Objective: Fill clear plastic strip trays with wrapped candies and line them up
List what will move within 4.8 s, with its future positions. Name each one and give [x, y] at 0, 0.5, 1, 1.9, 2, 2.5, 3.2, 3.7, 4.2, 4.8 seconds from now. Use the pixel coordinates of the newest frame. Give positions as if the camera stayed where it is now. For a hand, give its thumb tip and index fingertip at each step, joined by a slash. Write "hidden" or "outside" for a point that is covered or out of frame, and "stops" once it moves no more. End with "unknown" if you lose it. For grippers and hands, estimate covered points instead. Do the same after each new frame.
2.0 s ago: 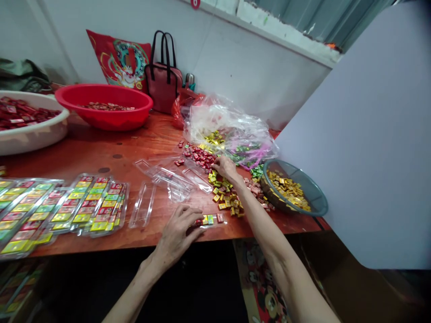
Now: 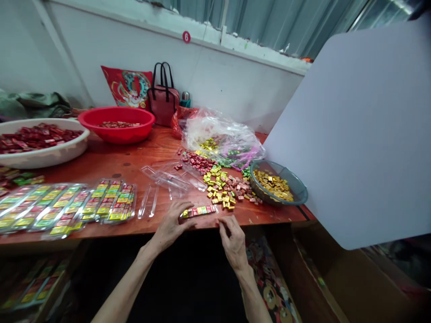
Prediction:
clear plastic strip tray: [199, 212] [202, 211] [142, 202] [155, 200] [152, 201] [144, 199] stops
clear plastic strip tray: [148, 202] [148, 202] [160, 205] [181, 209] [177, 210] [180, 213] [195, 213] [186, 215] [191, 211] [191, 210]
red wrapped candy: [213, 209] [213, 207] [153, 191] [150, 190] stops
yellow wrapped candy: hidden hidden hidden hidden hidden hidden [213, 169] [206, 174] [202, 187] [196, 206]
left hand: [195, 220]/[195, 206] [202, 217]/[199, 214] [140, 206]/[140, 206] [161, 201]/[157, 199] [158, 200]/[153, 199] [174, 215]/[180, 204] [191, 216]/[192, 207] stops
right hand: [224, 223]/[216, 220] [216, 224]/[213, 220] [156, 203]/[156, 196] [186, 206]/[182, 205] [184, 207]/[181, 205] [188, 211]/[180, 209] [215, 171]/[213, 172] [209, 176]/[207, 175] [197, 212]/[195, 216] [197, 217]/[192, 211]

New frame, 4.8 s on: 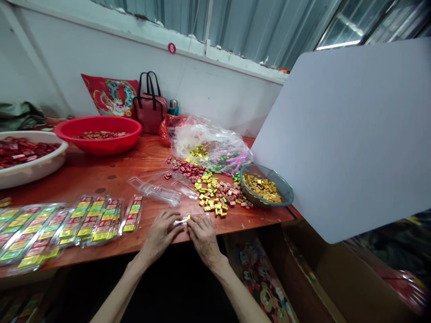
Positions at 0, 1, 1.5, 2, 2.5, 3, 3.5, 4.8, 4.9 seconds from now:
clear plastic strip tray: [183, 221] [190, 219] [189, 220] [189, 219] [190, 220] [191, 220] stops
pink wrapped candy: hidden [233, 204] [216, 210] [196, 217] stops
right hand: [190, 228]/[185, 223] [234, 208]/[234, 203] [196, 224]/[191, 220] [199, 223]/[194, 216] [199, 225]/[194, 218] [200, 224]/[194, 218] [200, 225]/[195, 221] [234, 211]/[228, 209] [234, 211]/[229, 208]

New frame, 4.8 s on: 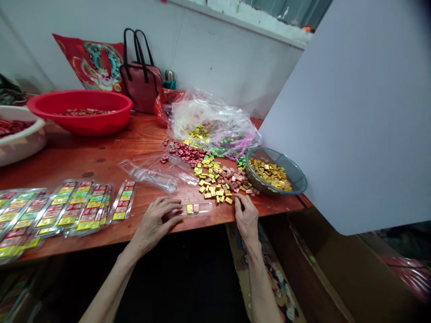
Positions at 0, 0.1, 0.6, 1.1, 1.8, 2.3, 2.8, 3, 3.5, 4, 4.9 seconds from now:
red wrapped candy: hidden hidden hidden hidden hidden [193, 159] [206, 205] [203, 212] [205, 212] [204, 212] [197, 208]
gold wrapped candy: hidden hidden hidden hidden hidden hidden hidden hidden [226, 201] [226, 203] [205, 209]
right hand: [237, 199]/[231, 196] [238, 199]/[232, 196] [233, 200]/[230, 199] [230, 203]/[228, 200] [211, 169]/[208, 170] [194, 164]/[192, 165] [208, 200]/[204, 202] [205, 209]/[201, 213] [225, 204]/[221, 201] [226, 204]/[226, 199] [214, 210]/[209, 208]

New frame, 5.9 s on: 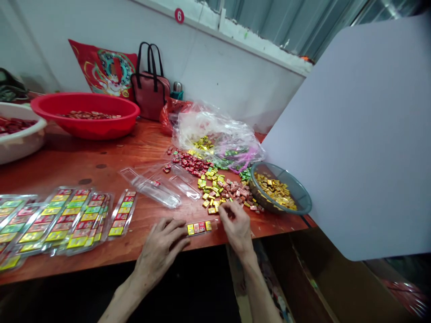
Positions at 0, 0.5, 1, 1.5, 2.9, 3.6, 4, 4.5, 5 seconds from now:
green wrapped candy: hidden hidden hidden [218, 161] [232, 178] [207, 254] [211, 224] [210, 223] [207, 225]
left hand: [186, 237]/[190, 233] [185, 238]/[190, 231] [185, 238]/[190, 231] [185, 237]/[189, 230] [186, 239]/[189, 233] [205, 257]/[208, 255] [197, 237]/[198, 231] [197, 237]/[197, 232] [198, 237]/[198, 228]
right hand: [219, 206]/[217, 209] [207, 169]/[208, 168] [223, 159]/[222, 160] [218, 161]/[216, 161] [232, 178]/[227, 181] [209, 256]/[209, 256] [216, 224]/[214, 227] [215, 221]/[212, 222] [208, 223]/[204, 222]

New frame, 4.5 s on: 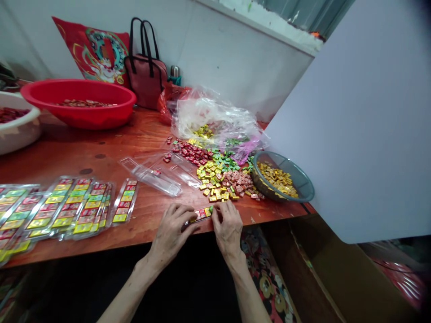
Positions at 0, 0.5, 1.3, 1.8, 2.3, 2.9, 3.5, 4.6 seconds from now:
gold wrapped candy: [207, 212] [205, 212] hidden hidden [197, 212] stops
green wrapped candy: [211, 210] [209, 211] [204, 214] [203, 214] stops
pink wrapped candy: hidden hidden [240, 187] [207, 211] stops
left hand: [199, 223]/[199, 219] [200, 223]/[200, 215] [200, 224]/[204, 209] [202, 221]/[207, 209] [202, 220]/[209, 213] stops
right hand: [216, 208]/[213, 209] [210, 210]/[205, 209] [239, 189]/[238, 192] [210, 208]/[205, 213] [238, 175]/[233, 175] [225, 166]/[223, 166] [222, 159]/[219, 160] [234, 203]/[233, 198]

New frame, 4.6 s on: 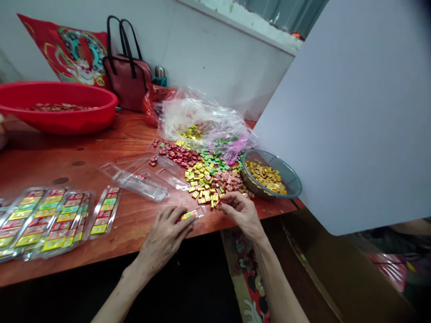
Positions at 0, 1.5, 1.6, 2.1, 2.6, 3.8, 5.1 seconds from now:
clear plastic strip tray: [183, 218] [182, 224] [177, 225] [96, 202] [103, 197] [103, 209] [103, 209]
clear plastic strip tray: [141, 184] [141, 184] [141, 184] [136, 186] [155, 181] [169, 223] [188, 219]
red wrapped candy: [220, 204] [190, 222] [184, 223] hidden hidden [108, 193] [108, 193]
left hand: [190, 226]/[197, 217] [184, 232]/[186, 227] [174, 233]/[177, 229] [94, 200]/[100, 195] [100, 203]/[108, 194] [158, 228]/[162, 222] [179, 225]/[184, 223]
right hand: [221, 205]/[221, 200] [194, 215]/[191, 215] [188, 214]/[185, 215] [147, 194]/[146, 188] [166, 184]/[166, 183] [184, 231]/[180, 230] [225, 186]/[223, 184]

